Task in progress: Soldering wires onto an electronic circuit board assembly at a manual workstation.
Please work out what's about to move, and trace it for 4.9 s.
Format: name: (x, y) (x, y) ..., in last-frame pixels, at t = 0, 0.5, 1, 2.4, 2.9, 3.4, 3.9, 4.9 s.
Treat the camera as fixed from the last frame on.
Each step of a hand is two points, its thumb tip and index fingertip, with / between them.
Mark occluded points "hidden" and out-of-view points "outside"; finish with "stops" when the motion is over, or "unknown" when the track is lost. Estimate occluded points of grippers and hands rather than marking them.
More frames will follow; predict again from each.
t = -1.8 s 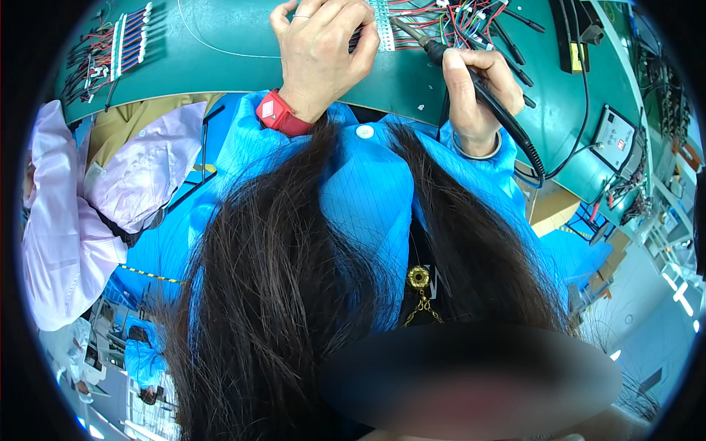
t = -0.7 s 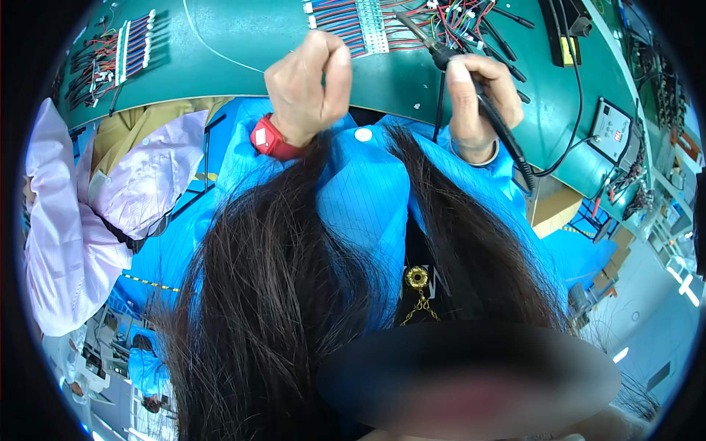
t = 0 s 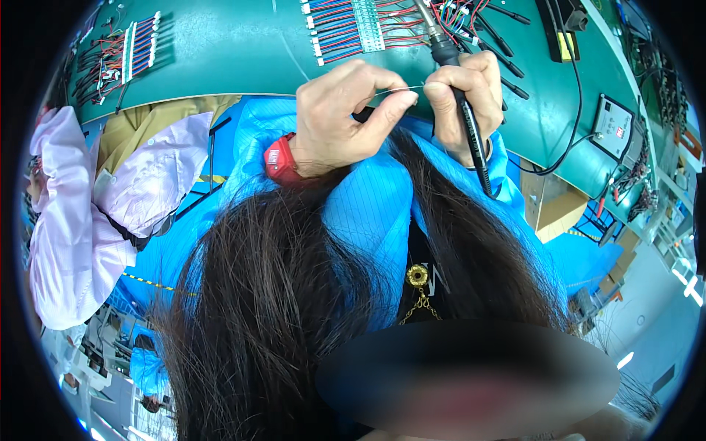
black soldering iron: (453, 75) (453, 66) (479, 65) (445, 63) stops
thin silver solder wire: (300, 69) (288, 49) (258, 24) hidden (252, 16) (251, 16) (252, 16) (259, 20)
left hand: (403, 92)/(400, 87) (394, 84)/(402, 60) (354, 42)/(351, 38) unknown
right hand: (414, 83)/(431, 75) (415, 72)/(432, 64) (483, 53)/(479, 44) (435, 50)/(443, 50) stops

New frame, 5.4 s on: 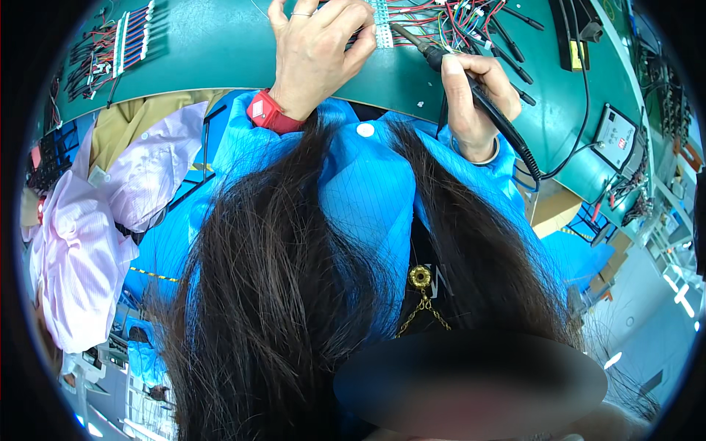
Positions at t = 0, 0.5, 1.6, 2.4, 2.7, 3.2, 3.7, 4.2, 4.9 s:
black soldering iron: (453, 72) (454, 73) (455, 76) (454, 76) (453, 77) (450, 86) (478, 82) (466, 81) (458, 78)
thin silver solder wire: (260, 9) (260, 9) (265, 10) (266, 12) (283, 15) (318, 23) (380, 52) (272, 7) hidden
right hand: (447, 60)/(453, 58) (447, 61)/(453, 62) (448, 62)/(454, 63) (447, 64)/(454, 64) (447, 64)/(453, 65) (419, 95)/(429, 77) (463, 85)/(468, 81) (459, 72)/(458, 72) (450, 69)/(452, 67)

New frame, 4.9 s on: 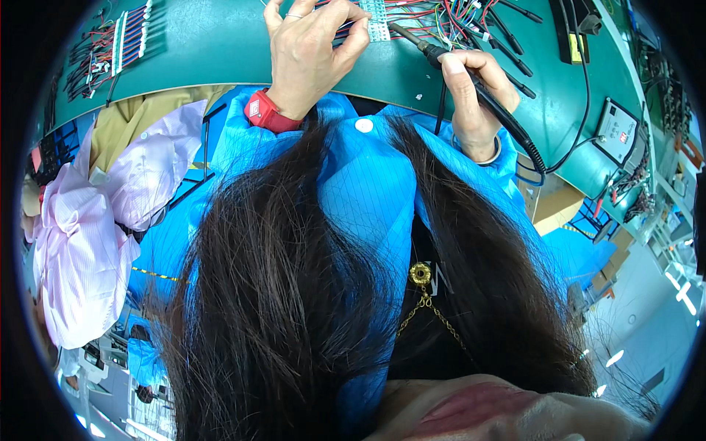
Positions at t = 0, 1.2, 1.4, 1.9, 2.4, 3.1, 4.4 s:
black soldering iron: (455, 68) (451, 71) (450, 72) (453, 72) (467, 79) (460, 76) (466, 80)
right hand: (446, 60)/(449, 58) (438, 65)/(441, 63) (438, 64)/(441, 62) (442, 65)/(446, 63) (453, 72)/(459, 71) (448, 67)/(452, 67) (455, 72)/(458, 71)

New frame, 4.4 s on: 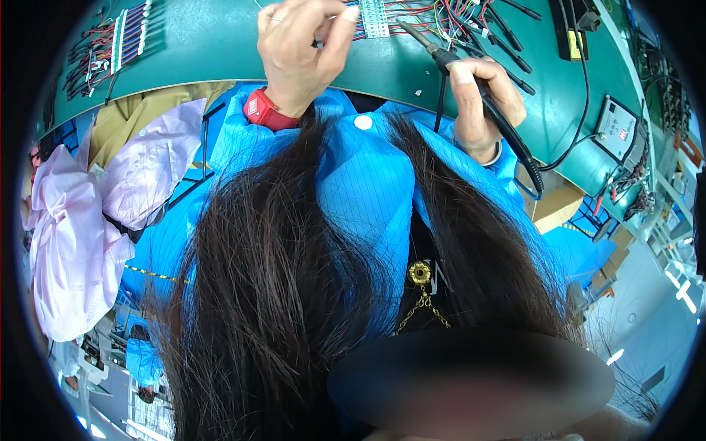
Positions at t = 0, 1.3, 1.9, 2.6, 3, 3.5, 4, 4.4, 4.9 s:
black soldering iron: (462, 74) (454, 71) (451, 71) (449, 73) (451, 77) (451, 76) (459, 77) (453, 75) (446, 75)
left hand: (346, 21)/(341, 21) (364, 30)/(360, 29) (364, 31)/(361, 28) (367, 32)/(363, 30) (367, 31)/(364, 28) (367, 31)/(366, 29) (337, 29)/(334, 29) (360, 25)/(362, 24) (363, 23)/(364, 21)
right hand: (452, 67)/(454, 65) (443, 63)/(446, 61) (440, 61)/(443, 59) (437, 63)/(441, 63) (440, 68)/(442, 67) (439, 66)/(442, 67) (447, 71)/(450, 69) (443, 66)/(445, 64) (435, 67)/(438, 65)

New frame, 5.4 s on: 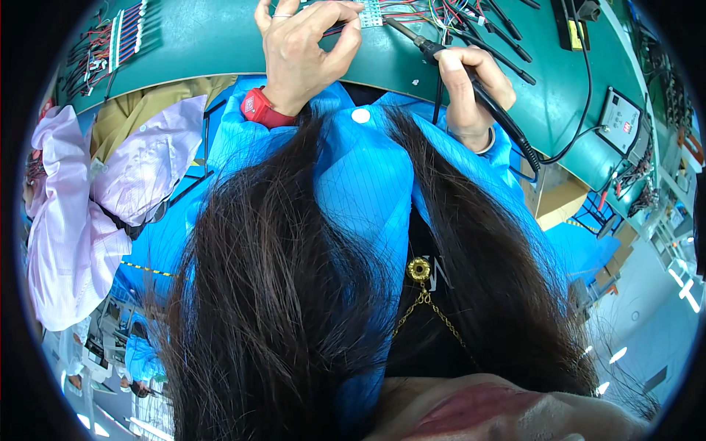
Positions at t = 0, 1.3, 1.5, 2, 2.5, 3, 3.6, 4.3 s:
black soldering iron: (451, 64) (446, 62) (443, 61) (450, 63) (622, 71) (503, 56) (452, 71) (449, 70)
left hand: (351, 20)/(353, 21) (348, 20)/(348, 19) (347, 20)/(347, 19) (346, 19)/(345, 19) (344, 36)/(344, 36) (353, 21)/(354, 22) unknown
right hand: (444, 57)/(445, 53) (434, 52)/(437, 53) (431, 52)/(434, 51) (438, 59)/(445, 58) (625, 60)/(631, 58) (484, 59)/(507, 44) (437, 58)/(446, 51) (431, 55)/(440, 49)

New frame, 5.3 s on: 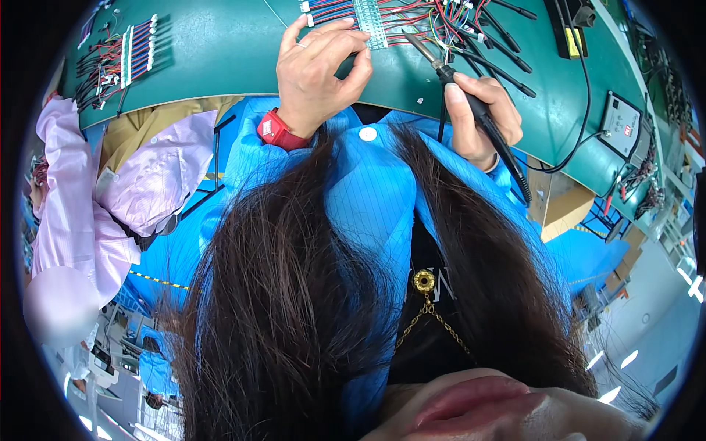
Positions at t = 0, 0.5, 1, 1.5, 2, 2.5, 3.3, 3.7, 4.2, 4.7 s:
black soldering iron: (460, 90) (454, 92) (472, 96) (487, 98) (467, 101) (457, 90) (456, 89) (453, 88) (459, 92) (459, 94)
thin silver solder wire: (277, 15) (269, 11) (274, 0) outside outside (278, 17) (286, 25) (281, 23) (273, 20) (273, 14)
right hand: (444, 85)/(456, 75) (433, 78)/(441, 68) (449, 81)/(459, 72) (463, 81)/(476, 67) (442, 84)/(450, 74) (437, 75)/(444, 66) stops

